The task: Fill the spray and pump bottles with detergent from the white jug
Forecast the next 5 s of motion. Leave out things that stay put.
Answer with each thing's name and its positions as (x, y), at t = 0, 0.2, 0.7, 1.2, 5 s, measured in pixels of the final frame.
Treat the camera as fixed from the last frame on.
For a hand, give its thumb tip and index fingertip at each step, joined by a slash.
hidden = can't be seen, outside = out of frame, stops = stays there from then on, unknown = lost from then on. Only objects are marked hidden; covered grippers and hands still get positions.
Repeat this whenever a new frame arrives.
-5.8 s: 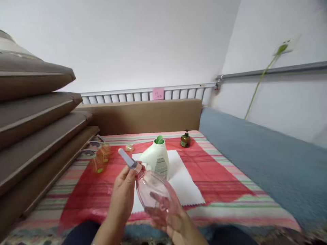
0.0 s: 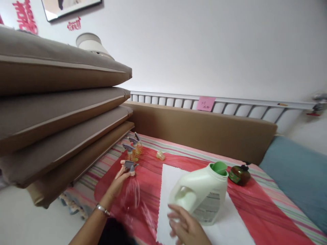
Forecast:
pink translucent spray bottle: (130, 192) (134, 196) (130, 188) (123, 170) (125, 170)
dark green pump bottle: (239, 176) (239, 176) hidden hidden (225, 238)
black pump head with tube: (245, 167) (245, 167) hidden hidden (211, 209)
left hand: (133, 173)/(134, 167) (137, 178)/(140, 173) (124, 183)/(129, 176) (103, 211)/(105, 192) outside
right hand: (167, 208)/(165, 194) (151, 185)/(149, 167) (134, 168)/(135, 171) (122, 159)/(125, 160) outside/(249, 243)

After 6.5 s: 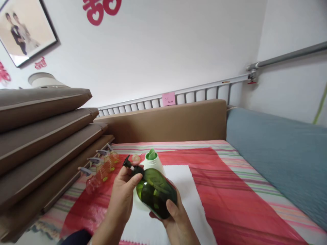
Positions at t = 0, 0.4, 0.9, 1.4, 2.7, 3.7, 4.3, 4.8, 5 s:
dark green pump bottle: (156, 193) (155, 195) (154, 197) (148, 197) (208, 169) (239, 167) (242, 168) (242, 171) (241, 172)
black pump head with tube: (132, 167) (131, 171) (127, 176) (122, 172) (143, 180) (163, 176) (165, 178) (168, 180) (168, 180)
white detergent jug: (152, 165) (152, 165) (152, 165) (152, 165) (152, 165) (176, 183) (180, 184) (184, 186) (184, 186)
left hand: (138, 174)/(135, 162) (138, 177)/(136, 163) (136, 182)/(136, 167) (131, 178)/(127, 169) (146, 172)/(148, 169) (168, 173)/(170, 164) (170, 173)/(174, 162) (172, 175)/(177, 166) (174, 176)/(179, 167)
right hand: (169, 197)/(167, 181) (168, 197)/(166, 184) (166, 198)/(163, 184) (160, 200)/(161, 183) (224, 171)/(218, 165) (257, 164)/(255, 156) (249, 172)/(260, 153) (240, 179)/(249, 154) (239, 181)/(245, 155)

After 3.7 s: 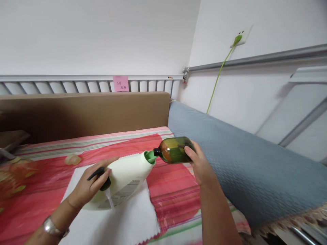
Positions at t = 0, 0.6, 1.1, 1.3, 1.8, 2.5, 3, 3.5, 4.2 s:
dark green pump bottle: (175, 150) (177, 152) (177, 156) (177, 157) (175, 160) (173, 151) (158, 159) (132, 175) (111, 202)
black pump head with tube: (103, 180) (106, 182) (109, 184) (109, 185) (110, 186) (73, 191) (59, 183) (30, 195) (24, 218)
white detergent jug: (123, 180) (127, 181) (129, 182) (129, 183) (129, 183) (97, 186) (78, 173) stops
left hand: (110, 174)/(115, 161) (113, 173)/(119, 158) (115, 176)/(123, 162) (117, 176)/(125, 162) (117, 176)/(125, 162) (78, 178)/(87, 169) (60, 173)/(70, 165) (29, 183)/(46, 175) (21, 199)/(44, 206)
right hand: (186, 146)/(184, 139) (181, 155)/(188, 137) (176, 164)/(183, 139) (175, 166)/(181, 141) (173, 172)/(174, 146) (184, 149)/(173, 145) (167, 157)/(160, 155) (142, 169)/(136, 169) (126, 191)/(116, 191)

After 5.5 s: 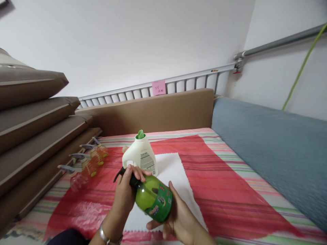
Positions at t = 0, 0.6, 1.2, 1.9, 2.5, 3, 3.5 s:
dark green pump bottle: (153, 198) (151, 192) (152, 193) (148, 195) (147, 193) (147, 196) (147, 193)
black pump head with tube: (128, 176) (126, 174) (125, 174) (123, 171) (122, 172) stops
left hand: (131, 165)/(139, 178) (129, 163)/(136, 173) (127, 162)/(134, 173) (127, 160)/(133, 170) (127, 161)/(132, 172) stops
right hand: (170, 181)/(147, 191) (168, 185)/(153, 186) (170, 189)/(152, 184) (162, 207)/(154, 183) (169, 192)/(146, 199) (163, 200)/(156, 181) (164, 192)/(147, 202)

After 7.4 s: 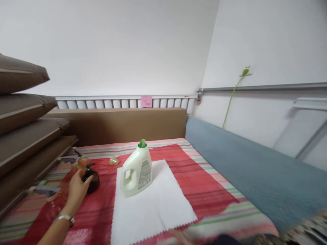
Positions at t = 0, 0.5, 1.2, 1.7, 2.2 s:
left hand: (92, 176)/(85, 171) (112, 244)/(114, 235) (108, 181)/(100, 162) (96, 187)/(88, 165) (97, 189)/(94, 168)

